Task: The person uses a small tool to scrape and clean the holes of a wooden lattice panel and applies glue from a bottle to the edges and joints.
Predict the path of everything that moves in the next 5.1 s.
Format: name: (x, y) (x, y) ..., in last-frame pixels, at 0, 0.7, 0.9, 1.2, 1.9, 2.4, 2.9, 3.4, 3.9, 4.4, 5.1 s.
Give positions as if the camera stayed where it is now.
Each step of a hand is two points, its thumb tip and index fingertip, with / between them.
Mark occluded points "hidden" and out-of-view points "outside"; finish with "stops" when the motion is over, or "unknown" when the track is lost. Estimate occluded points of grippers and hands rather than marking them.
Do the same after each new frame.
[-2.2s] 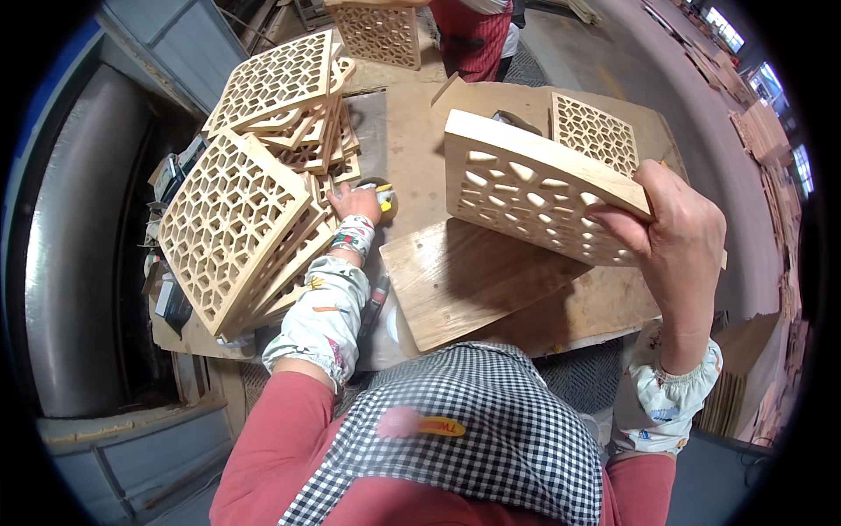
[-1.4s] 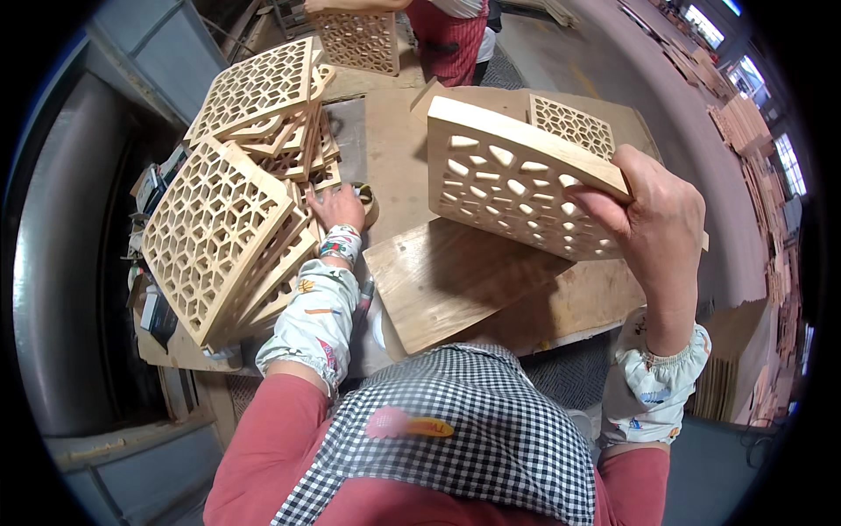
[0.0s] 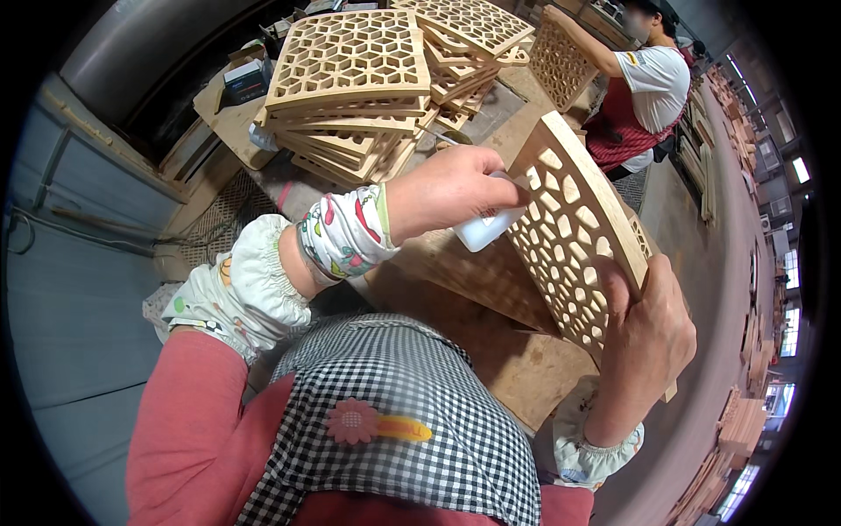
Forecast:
wooden lattice panel: (576, 243) (577, 241) (577, 241) (578, 242) (577, 241) (574, 239) (574, 240) (568, 235) (535, 278) (532, 262) (532, 262)
white glue bottle: (484, 226) (489, 225) (489, 226) (492, 224) (495, 220) (494, 220) (491, 226) (462, 215) (466, 234) (473, 294) (469, 282)
left hand: (520, 195)/(510, 200) (522, 194)/(515, 206) (520, 194)/(513, 208) (526, 194)/(517, 210) (525, 189)/(519, 209) (526, 190)/(518, 207) (525, 195)/(520, 212) (481, 214)/(485, 196) (480, 243)/(490, 210) (479, 298)/(485, 277) (238, 122)/(244, 118)
right hand: (612, 273)/(647, 291) (612, 279)/(646, 291) (613, 277)/(648, 289) (612, 273)/(648, 287) (615, 273)/(648, 274) (613, 270)/(649, 287) (612, 269)/(649, 286) (613, 271)/(643, 276) (503, 349)/(519, 294) (465, 321)/(512, 267) (458, 279)/(466, 268)

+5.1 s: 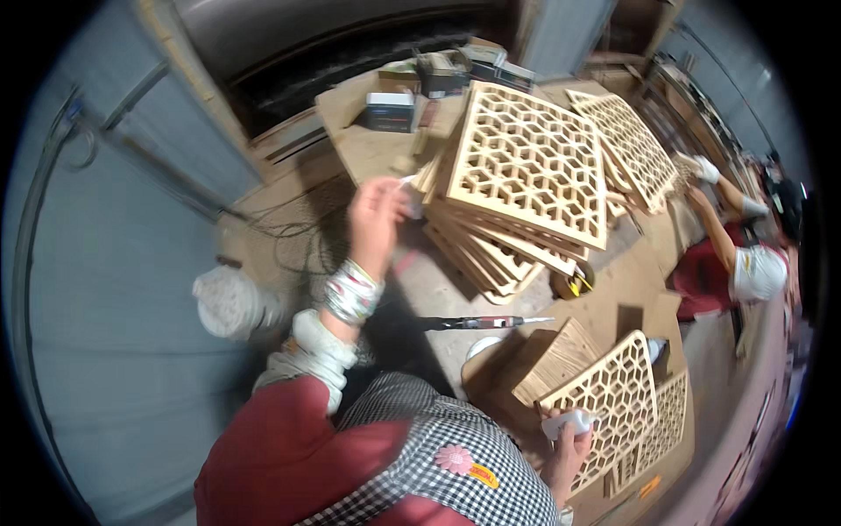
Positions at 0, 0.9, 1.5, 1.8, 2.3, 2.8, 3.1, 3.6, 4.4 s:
white glue bottle: (569, 425) (652, 437) (602, 451) (581, 455) (552, 459) (512, 414) (503, 407) stops
wooden sanding block: hidden (349, 183) (378, 234) (403, 276) (471, 386) (494, 372) (524, 382) (526, 390) (535, 397)
left hand: (394, 188)/(401, 185) (349, 190)/(342, 196) (356, 292)/(355, 285) (403, 325)/(418, 327) (463, 404)/(476, 372) (479, 387)/(495, 354) (501, 388)/(536, 367) (497, 391)/(536, 379) (506, 398)/(546, 384)
right hand: (563, 422)/(569, 410) (667, 422)/(652, 409) unknown

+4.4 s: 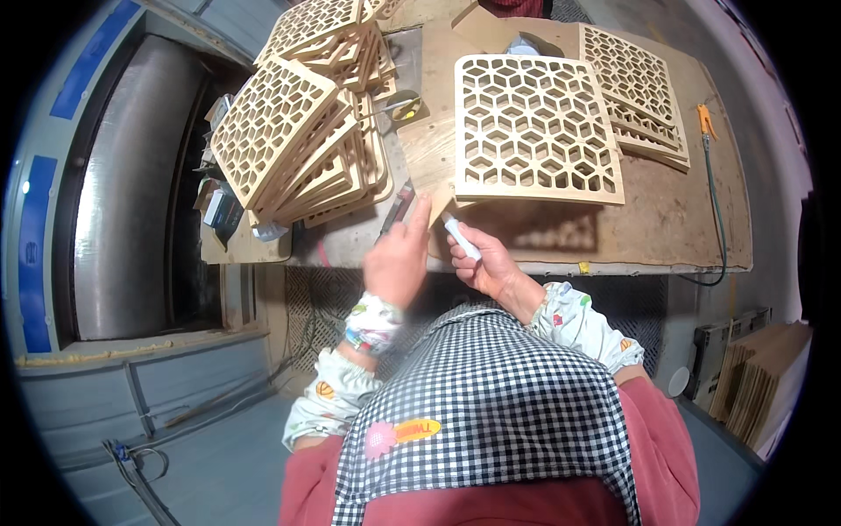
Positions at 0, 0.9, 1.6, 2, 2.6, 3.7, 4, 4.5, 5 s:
wooden lattice panel: (536, 125) (536, 125) (536, 125) (536, 125) (536, 125) (536, 125) (548, 125) (531, 129) (528, 56)
white glue bottle: (461, 238) (458, 235) (467, 236) (470, 249) (467, 261) (386, 261) (382, 272) (397, 280) (413, 270)
wooden sanding block: (435, 204) (422, 201) (354, 243) (285, 239) hidden hidden hidden hidden hidden
red and black pneumatic file: (398, 208) (398, 208) (398, 208) (398, 208) (389, 192) (393, 210) stops
plain wooden support board: (435, 153) (435, 153) (435, 153) (435, 153) (435, 153) (435, 153) (449, 158) (436, 164) (501, 161)
left hand: (424, 232)/(416, 188) (422, 231)/(407, 184) (360, 253)/(355, 245) (275, 244)/(290, 242) (402, 209)/(399, 192) (393, 265)/(400, 251) (384, 276)/(388, 265) (403, 279)/(404, 267) (424, 272)/(420, 261)
right hand: (463, 220)/(453, 234) (459, 224)/(450, 230) (462, 232)/(459, 226) (467, 248)/(467, 235) (464, 261)/(470, 249) (578, 167)/(612, 140) (602, 81)/(617, 91) (585, 75)/(576, 83) (649, 33)/(633, 15)

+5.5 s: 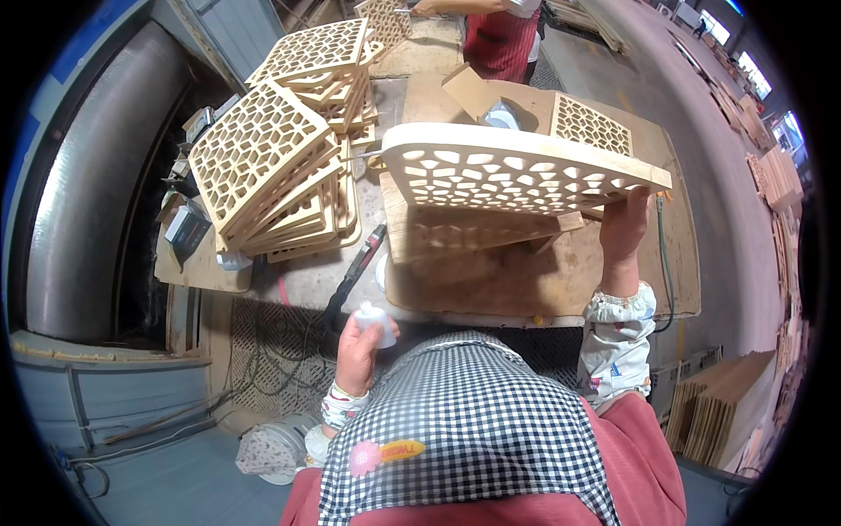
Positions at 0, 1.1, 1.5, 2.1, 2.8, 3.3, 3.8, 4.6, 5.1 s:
wooden lattice panel: (515, 174) (522, 162) (524, 149) (484, 211) (480, 238) (492, 170) (489, 167) (481, 184) (484, 173)
white glue bottle: (373, 326) (389, 334) (391, 334) (380, 329) (372, 329) (372, 317) (396, 316) (414, 286) (432, 229)
plain wooden support board: (470, 224) (470, 224) (470, 224) (470, 224) (452, 181) (465, 237) stops
left hand: (378, 323)/(382, 313) (388, 326)/(398, 319) (391, 326)/(401, 322) (378, 321)/(389, 315) (371, 320)/(381, 314) (369, 308)/(381, 299) (394, 307)/(407, 298) (415, 280)/(425, 269) (437, 210)/(442, 218)
right hand: (645, 188)/(625, 155) (650, 186)/(632, 151) (581, 186)/(577, 178) (534, 230)/(564, 196) (567, 250)/(553, 240) (580, 177)/(587, 144) (575, 164)/(612, 166) (560, 198)/(598, 196) (561, 189)/(596, 192)

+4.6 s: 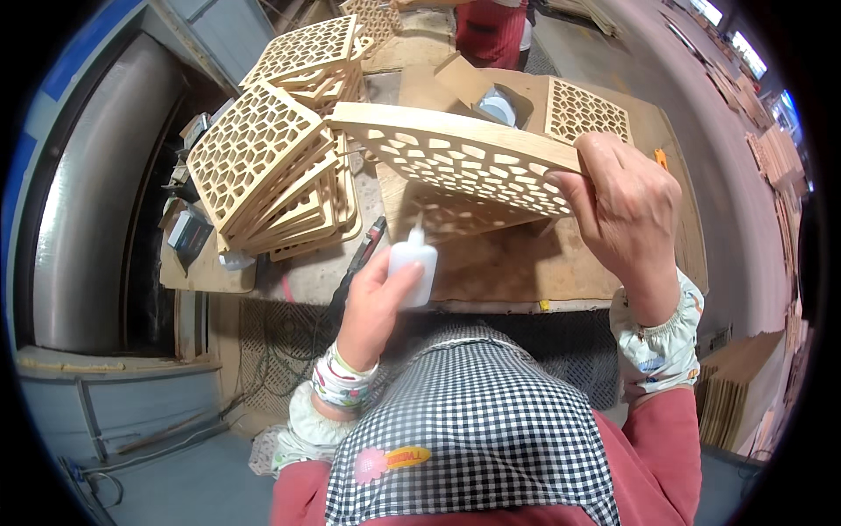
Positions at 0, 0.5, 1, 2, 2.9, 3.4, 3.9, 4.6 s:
wooden lattice panel: (473, 164) (472, 154) (473, 144) (474, 145) (475, 148) (471, 146) stops
white glue bottle: (413, 272) (404, 216) (410, 203) (418, 198) (423, 207) (451, 214) (451, 210) (450, 203)
left hand: (413, 265)/(424, 254) (431, 193)/(437, 202) (433, 180)/(437, 197) (434, 169)/(443, 195) (434, 173)/(445, 193) (452, 189)/(469, 194) (453, 182)/(468, 191) (463, 180)/(476, 186)

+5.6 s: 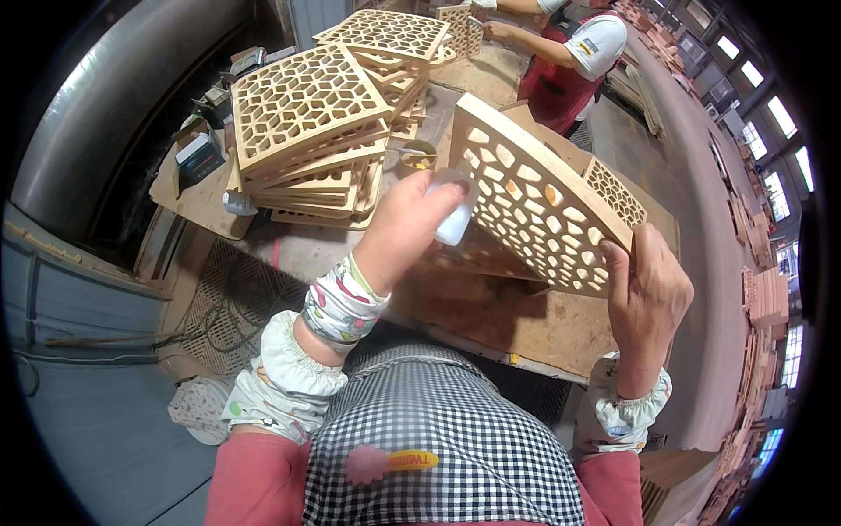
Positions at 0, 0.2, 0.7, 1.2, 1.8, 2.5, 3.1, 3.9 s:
wooden lattice panel: (541, 204) (542, 204) (537, 198) (536, 201) (539, 186) (555, 188) (542, 190) (540, 211)
white glue bottle: (452, 208) (451, 204) (420, 219) (295, 254) (408, 145) (422, 157) stops
red and black pneumatic file: (367, 247) (367, 247) (367, 247) (367, 247) (366, 251) (366, 256) (402, 285) (448, 255)
left hand: (459, 183)/(465, 193) (459, 182)/(466, 192) (443, 204)/(449, 206) (318, 259)/(318, 240) (413, 156)/(410, 145) (360, 278)/(360, 272) (383, 320)/(389, 254) (447, 275)/(439, 234)
right hand: (607, 239)/(637, 260) (606, 240)/(636, 260) (615, 233)/(639, 249) (631, 220)/(646, 239) (613, 229)/(639, 243) (615, 223)/(641, 239) (600, 235)/(625, 248) (597, 246)/(628, 262)

